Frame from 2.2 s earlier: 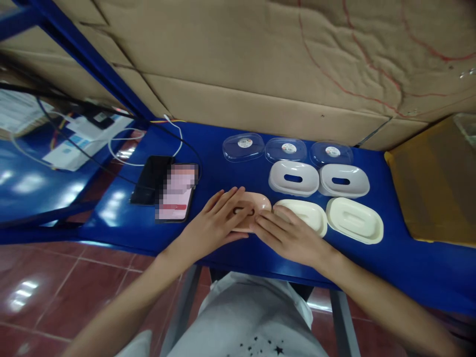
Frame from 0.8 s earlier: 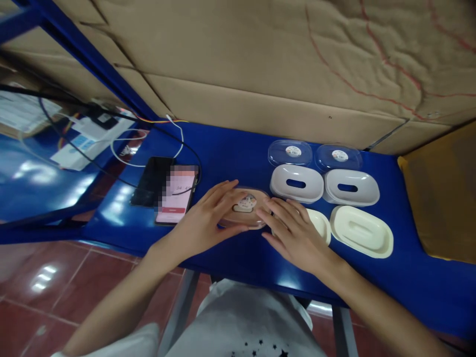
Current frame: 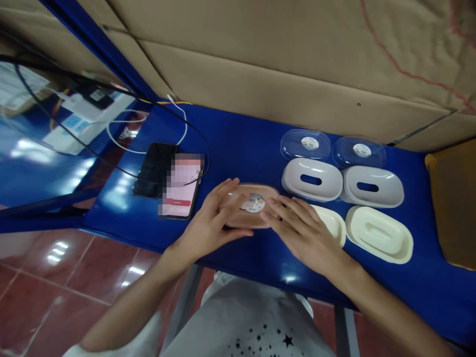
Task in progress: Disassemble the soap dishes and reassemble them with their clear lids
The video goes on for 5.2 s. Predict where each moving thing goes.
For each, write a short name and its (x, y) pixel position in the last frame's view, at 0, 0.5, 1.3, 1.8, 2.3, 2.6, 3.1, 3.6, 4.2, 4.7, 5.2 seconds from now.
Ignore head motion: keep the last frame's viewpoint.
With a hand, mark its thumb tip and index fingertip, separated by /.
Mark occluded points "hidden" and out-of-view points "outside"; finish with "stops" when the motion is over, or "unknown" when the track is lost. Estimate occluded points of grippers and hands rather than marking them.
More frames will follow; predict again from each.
pink slotted soap dish insert: (251, 207) (252, 208) (251, 209) (254, 212) (255, 212) (254, 209) (245, 154) stops
clear lid with sticker: (252, 204) (252, 205) (251, 206) (253, 209) (254, 209) (254, 207) (245, 150) stops
clear lid with sticker: (306, 146) (306, 146) (306, 146) (306, 146) (306, 146) (306, 146) (306, 146) (306, 146) (306, 146) (304, 145) (311, 180)
grey slotted soap dish insert: (312, 179) (312, 179) (312, 179) (312, 179) (312, 179) (312, 179) (312, 179) (311, 182) (293, 193) (290, 198) (290, 199)
cream soap dish base: (324, 225) (324, 225) (324, 225) (324, 225) (324, 225) (324, 225) (324, 225) (294, 206) hidden hidden hidden
left hand: (249, 231)/(251, 195) (249, 230)/(252, 196) (247, 236)/(243, 192) (244, 238)/(244, 194) (245, 237)/(248, 198) (247, 231)/(249, 198) (290, 220)/(301, 195) (276, 214)/(284, 189) (271, 207)/(281, 183) (278, 217)/(277, 195) (276, 218)/(281, 172)
right hand: (284, 227)/(260, 214) (286, 226)/(260, 216) (286, 227)/(259, 214) (285, 234)/(258, 223) (284, 234)/(258, 225) (284, 231)/(257, 222) (322, 200)/(319, 177) (324, 204)/(314, 192) (308, 215)/(292, 207) (315, 169)/(312, 138) (313, 199)/(315, 167)

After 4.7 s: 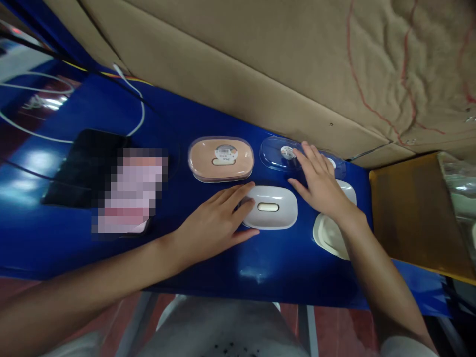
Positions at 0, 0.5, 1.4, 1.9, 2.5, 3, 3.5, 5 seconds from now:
clear lid with sticker: (283, 154) (288, 190) (272, 207) (273, 210) (282, 164) (285, 156) stops
grey slotted soap dish insert: (269, 207) (268, 210) (270, 209) (271, 211) (281, 167) (284, 159) stops
grey slotted soap dish insert: (346, 193) (346, 193) (346, 193) (346, 193) (346, 193) (346, 193) (334, 199) (273, 214)
cream soap dish base: (331, 236) (331, 236) (331, 236) (331, 236) (331, 236) (337, 236) (282, 225) hidden
left hand: (256, 227)/(256, 205) (253, 228)/(263, 183) (255, 229)/(265, 189) (255, 228)/(262, 192) (238, 195)/(248, 172) (251, 215)/(268, 192) (258, 243)/(265, 229) (256, 230)/(267, 198)
right hand: (291, 178)/(291, 149) (290, 209)/(293, 179) (285, 232)/(285, 205) (285, 233)/(284, 205) (290, 186)/(290, 161) (336, 249)/(329, 240) (332, 210)/(327, 194) (271, 239)/(271, 210)

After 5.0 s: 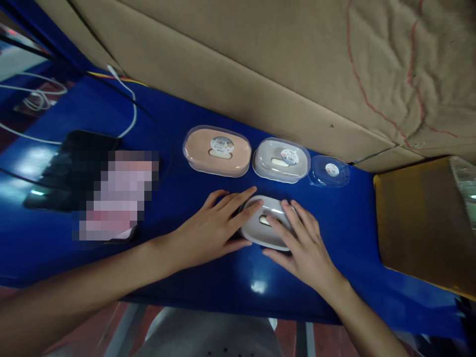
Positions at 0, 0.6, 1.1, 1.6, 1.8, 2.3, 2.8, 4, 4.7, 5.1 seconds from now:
pink slotted soap dish insert: (218, 154) (218, 154) (218, 154) (218, 154) (218, 154) (218, 154) (218, 154) (241, 219) (239, 216) (246, 215)
clear lid with sticker: (218, 150) (218, 150) (218, 150) (218, 150) (218, 150) (218, 150) (218, 150) (243, 222) (225, 158) (218, 146)
clear lid with sticker: (329, 172) (329, 177) (322, 212) (274, 232) (273, 234) (272, 234) (271, 234) (355, 194) stops
grey slotted soap dish insert: (268, 221) (271, 222) (271, 223) (273, 234) (272, 235) (271, 237) (271, 237) (348, 197) stops
left hand: (250, 237)/(262, 204) (248, 235)/(266, 212) (248, 233)/(264, 212) (256, 253)/(272, 213) (256, 253)/(275, 214) (252, 253)/(276, 214) (254, 252)/(274, 214) (240, 243)/(252, 198) (230, 174)/(228, 145) (243, 230)/(256, 205)
right hand: (266, 247)/(266, 217) (319, 205)/(327, 181) (313, 227)/(324, 193) (269, 262)/(273, 222) (269, 258)/(269, 223) (266, 259)/(260, 228) (267, 256)/(264, 223) (288, 235)/(281, 216) (268, 259)/(257, 238) (274, 253)/(264, 238)

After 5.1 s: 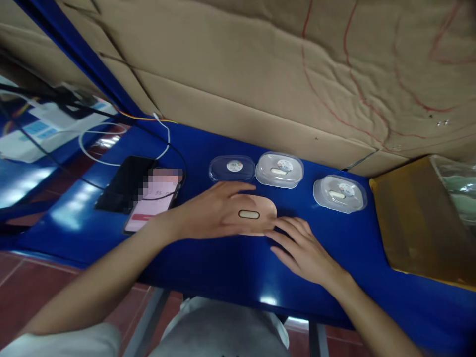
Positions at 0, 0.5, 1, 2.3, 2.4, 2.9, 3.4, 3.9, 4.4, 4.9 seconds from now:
pink slotted soap dish insert: (248, 214) (251, 209) (232, 186) (224, 186) stops
clear lid with sticker: (341, 191) (341, 191) (341, 191) (341, 191) (341, 191) (341, 191) (341, 191) (336, 191) (333, 172) (317, 171)
grey slotted soap dish insert: (279, 172) (279, 172) (279, 172) (279, 172) (279, 172) (289, 213) (278, 185) stops
cream soap dish base: hidden (254, 233) (241, 226) (222, 223) stops
left hand: (246, 226)/(256, 205) (245, 230)/(258, 210) (223, 201)/(236, 187) (227, 209)/(238, 183) (227, 209)/(238, 184) (246, 225)/(262, 209) (261, 255)/(269, 243) (259, 254)/(265, 248) (258, 248)/(267, 247) (257, 247)/(266, 245)
right hand: (274, 248)/(264, 234) (281, 246)/(272, 230) (262, 260)/(250, 249) (283, 173)/(280, 156) (283, 185)/(281, 171) (289, 236)/(276, 218) (281, 199)/(272, 189) (334, 208)/(330, 179) (329, 189)/(331, 162) (316, 181)/(312, 167)

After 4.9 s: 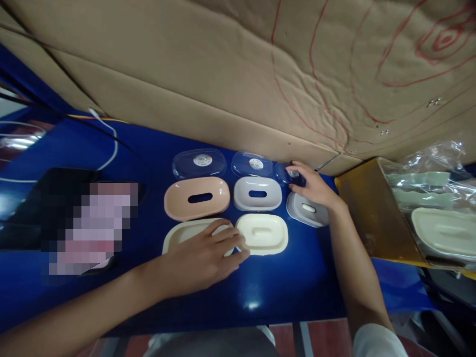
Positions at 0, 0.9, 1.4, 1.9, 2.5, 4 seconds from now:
grey slotted soap dish insert: (308, 208) (315, 221) (298, 199) (297, 198) (303, 204) (303, 204)
left hand: (237, 260)/(247, 257) (238, 262)/(244, 257) (232, 255)/(245, 256) (233, 256)/(245, 257) (213, 209)/(221, 201) (208, 211)/(214, 184)
right hand: (291, 183)/(287, 170) (321, 238)/(312, 222) (302, 216)/(294, 205) (298, 217)/(286, 205) (299, 215)/(288, 205) (272, 230)/(272, 202)

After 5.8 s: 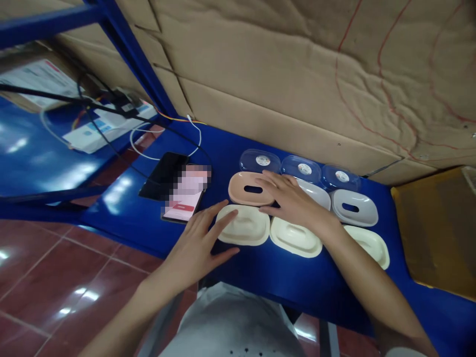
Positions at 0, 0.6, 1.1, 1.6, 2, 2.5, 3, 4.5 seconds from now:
pink slotted soap dish insert: (252, 189) (249, 205) (250, 206) (246, 204) (246, 204) (244, 202) (249, 173) (249, 173)
clear lid with sticker: (260, 163) (260, 163) (260, 163) (257, 181) (245, 200) (244, 199) (250, 170) (250, 170)
grey slotted soap dish insert: (312, 195) (312, 195) (312, 195) (312, 195) (312, 195) (312, 195) (296, 198) (291, 219)
left hand: (234, 242)/(237, 211) (240, 221)/(233, 187) (241, 222)/(241, 201) (239, 218)/(226, 185) (240, 219)/(223, 184) (238, 217)/(226, 185) (264, 244)/(277, 226) (275, 234)/(288, 214)
right hand: (262, 206)/(252, 181) (256, 224)/(248, 199) (258, 195)/(253, 171) (258, 192)/(256, 164) (251, 222)/(239, 196) (249, 218)/(236, 197) (289, 196)/(287, 166) (294, 241)/(291, 211)

